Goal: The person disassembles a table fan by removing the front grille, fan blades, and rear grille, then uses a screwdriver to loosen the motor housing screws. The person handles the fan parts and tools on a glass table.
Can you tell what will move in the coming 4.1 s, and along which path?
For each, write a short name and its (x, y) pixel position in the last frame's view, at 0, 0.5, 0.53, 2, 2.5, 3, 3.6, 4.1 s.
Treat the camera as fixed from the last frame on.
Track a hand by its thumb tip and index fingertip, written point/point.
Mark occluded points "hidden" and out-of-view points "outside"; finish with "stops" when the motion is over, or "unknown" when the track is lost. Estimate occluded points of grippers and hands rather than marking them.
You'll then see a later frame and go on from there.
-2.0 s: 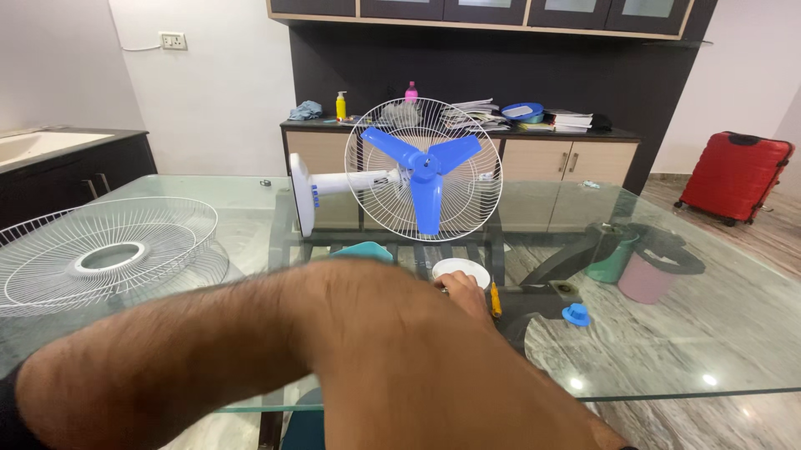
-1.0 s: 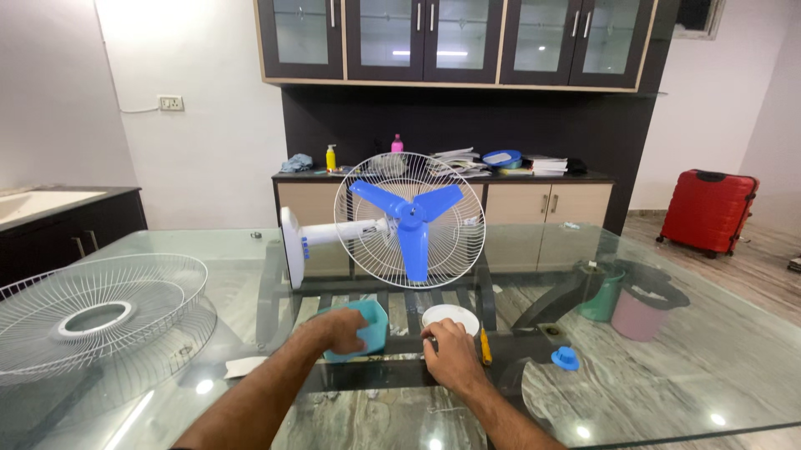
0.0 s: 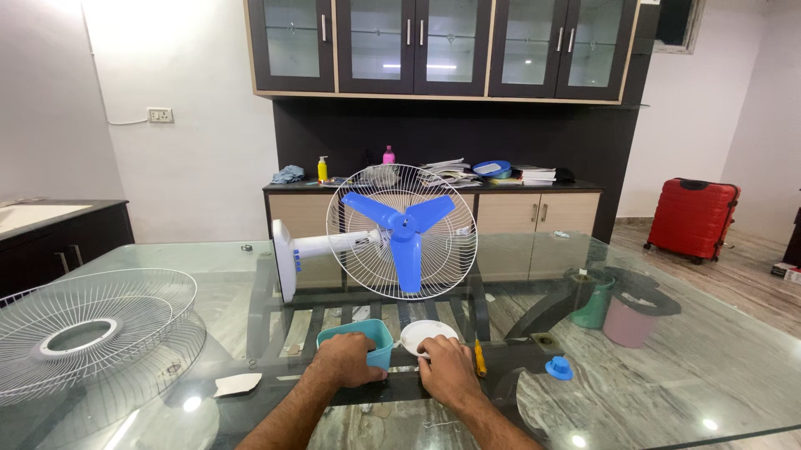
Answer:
teal plastic tub: (359, 344) (362, 339) (363, 339) (367, 334) (372, 335) (372, 335) (373, 334) (372, 343)
left hand: (383, 381)/(368, 354) (382, 378)/(368, 357) (382, 378)/(369, 356) (383, 374)/(373, 354) (389, 367)/(379, 339) (390, 367)/(381, 340) (391, 367)/(381, 344) (379, 354)/(366, 312)
right hand: (421, 362)/(422, 353) (433, 292)/(374, 293) (439, 293)/(376, 293) (404, 329)/(407, 310) (420, 358)/(421, 338) (420, 357)/(423, 340) (422, 359)/(422, 342) (427, 355)/(429, 351)

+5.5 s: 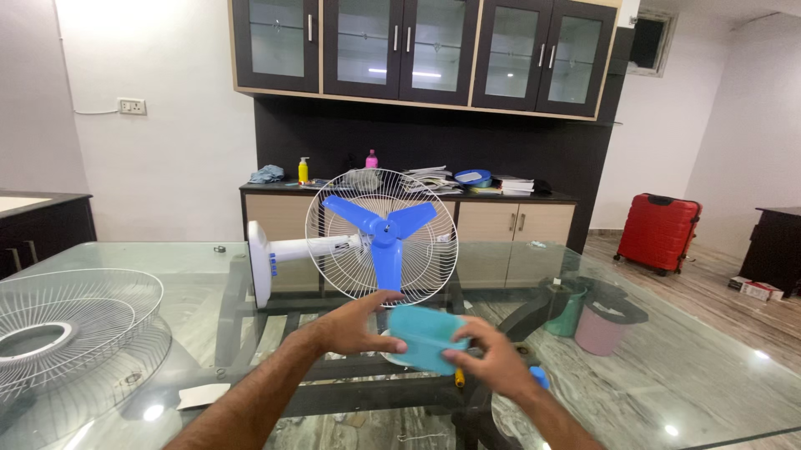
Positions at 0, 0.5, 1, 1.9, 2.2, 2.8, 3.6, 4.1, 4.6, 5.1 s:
teal plastic tub: (425, 340) (606, 338) (613, 349) stops
white paper scrap: (203, 395) (203, 395) hidden hidden hidden (261, 366) (321, 352) (414, 371) stops
left hand: (403, 350)/(397, 300) (223, 384)/(210, 361) (213, 381)/(209, 369) (243, 374)/(240, 366) (264, 355)/(253, 359) (248, 376)/(247, 363) (310, 348)/(311, 345) (408, 372)/(410, 365) (397, 388)/(390, 355) (396, 388)/(388, 358)
right hand: (449, 355)/(455, 347) (597, 345)/(623, 345) (530, 326)/(542, 307) (441, 377)/(443, 357) (441, 377)/(442, 359) (443, 376)/(444, 360) (441, 377)/(442, 362) (421, 386)/(424, 369) (426, 377)/(427, 365) (425, 376)/(426, 369)

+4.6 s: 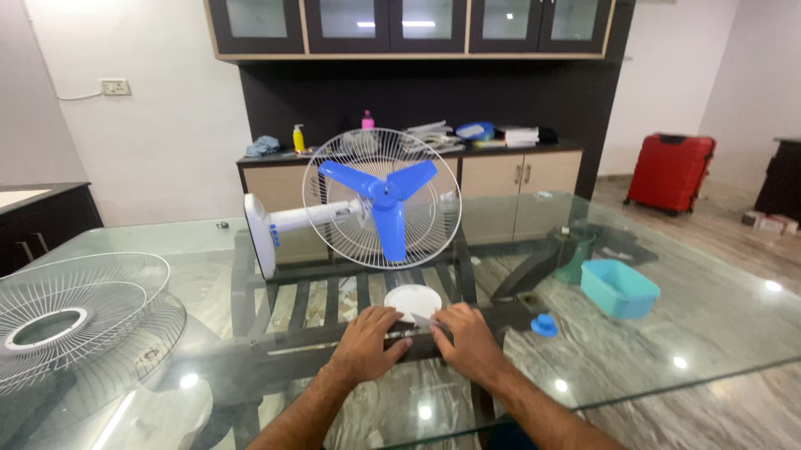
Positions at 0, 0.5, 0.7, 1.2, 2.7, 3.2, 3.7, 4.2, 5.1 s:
white round disc: (413, 302) (413, 302) (413, 302) (413, 302) (386, 312) stops
white paper scrap: (423, 321) (426, 322) (425, 322) (423, 322) (436, 315) (427, 326) (432, 328) (443, 309) (573, 305)
right hand: (434, 330)/(433, 320) (432, 329)/(432, 323) (433, 330)/(432, 323) (431, 330)/(430, 323) (443, 322)/(443, 316) (443, 330)/(438, 326) (439, 339)/(447, 320) (447, 320)/(459, 309) (570, 309)/(586, 293)

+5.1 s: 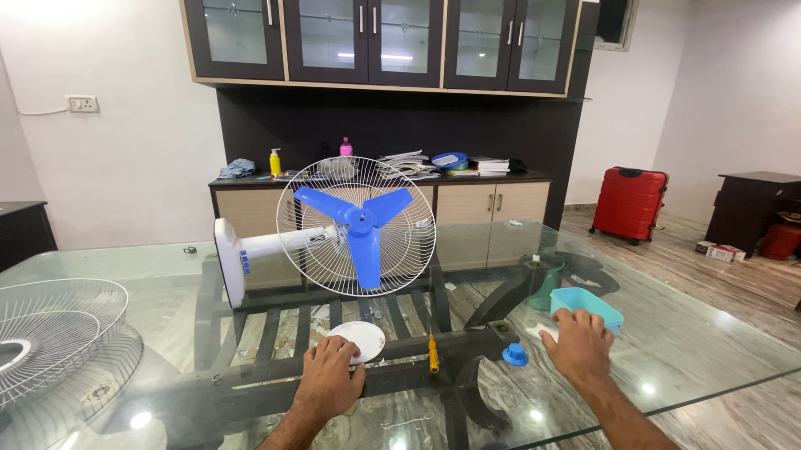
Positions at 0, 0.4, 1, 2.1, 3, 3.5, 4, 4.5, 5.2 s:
white round disc: (358, 341) (357, 344) (356, 341) (381, 345) (397, 336) (397, 335) (396, 334) (396, 337) (349, 378)
white paper scrap: (541, 331) (539, 348) stops
yellow screwdriver: (433, 352) (433, 352) (531, 319) (531, 353) stops
small metal nut: (217, 378) (217, 378) (217, 378) (217, 378) hidden hidden hidden hidden (402, 343)
left hand: (359, 370)/(354, 358) (357, 370)/(356, 361) (354, 366)/(355, 358) (366, 365)/(368, 359) (240, 366)/(244, 363) (315, 359)/(329, 356) (313, 371)/(314, 366) (338, 376)/(329, 374) (402, 344)/(399, 343)
right hand: (539, 334)/(555, 318) (437, 358)/(439, 341) (533, 334)/(529, 324) (402, 363)/(399, 352) (418, 359)/(414, 343) (419, 358)/(418, 345) (419, 359)/(417, 345) (418, 360)/(417, 344) (406, 349)/(407, 342)

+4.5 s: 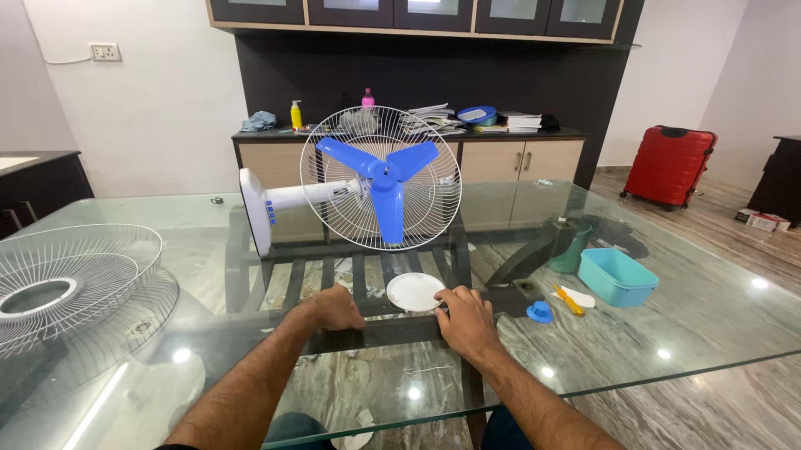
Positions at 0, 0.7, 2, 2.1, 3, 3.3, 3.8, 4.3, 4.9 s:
white round disc: (416, 291) (370, 328) (370, 328) (370, 328) (467, 265) (497, 270) (546, 257) stops
white fan body with rear grille: (349, 188) (349, 188) (349, 188) (349, 188) (265, 192) (294, 208) (335, 253) stops
blue three-blade fan rotor: (383, 174) (383, 174) (383, 174) (383, 174) (383, 174) (383, 174) (383, 174) (401, 217) (391, 216)
left hand: (359, 325)/(350, 323) (422, 297)/(419, 296) (346, 305)/(345, 303) (339, 303)/(341, 297) (309, 299)/(296, 284) (314, 297)/(320, 285) (363, 337)/(364, 336) (386, 277)/(376, 284) (377, 275)/(382, 286)
right hand: (437, 314)/(437, 299) (427, 301)/(428, 295) (512, 304)/(513, 297) (470, 311)/(468, 302) (474, 288)/(474, 280) (499, 288)/(500, 274) (454, 289)/(480, 258) (395, 300)/(394, 301) (410, 290)/(400, 293)

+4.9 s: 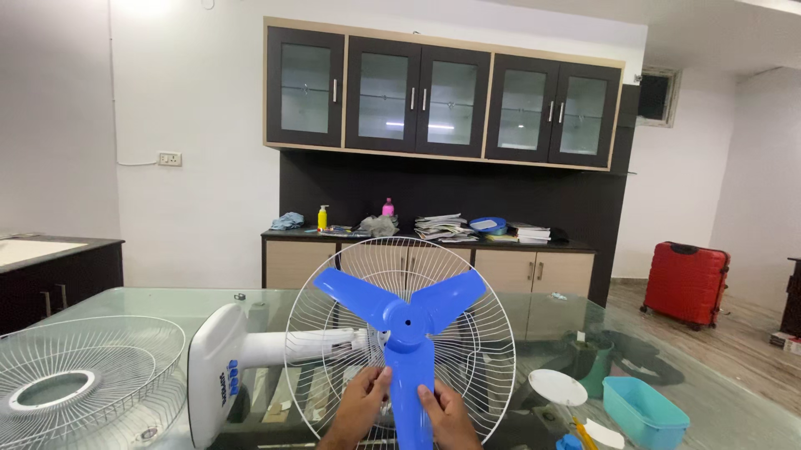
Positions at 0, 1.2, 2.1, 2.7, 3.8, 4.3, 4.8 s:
blue three-blade fan rotor: (405, 324) (100, 367) (113, 371) stops
left hand: (388, 370)/(393, 382) (107, 374)/(82, 396) (418, 357)/(399, 310) (412, 344)/(399, 310) (411, 344)/(406, 313) (416, 349)/(402, 316) (421, 341)/(390, 325)
right hand: (422, 389)/(412, 391) (403, 445)/(401, 438) outside (403, 418)/(409, 415) (386, 440)/(399, 429) stops

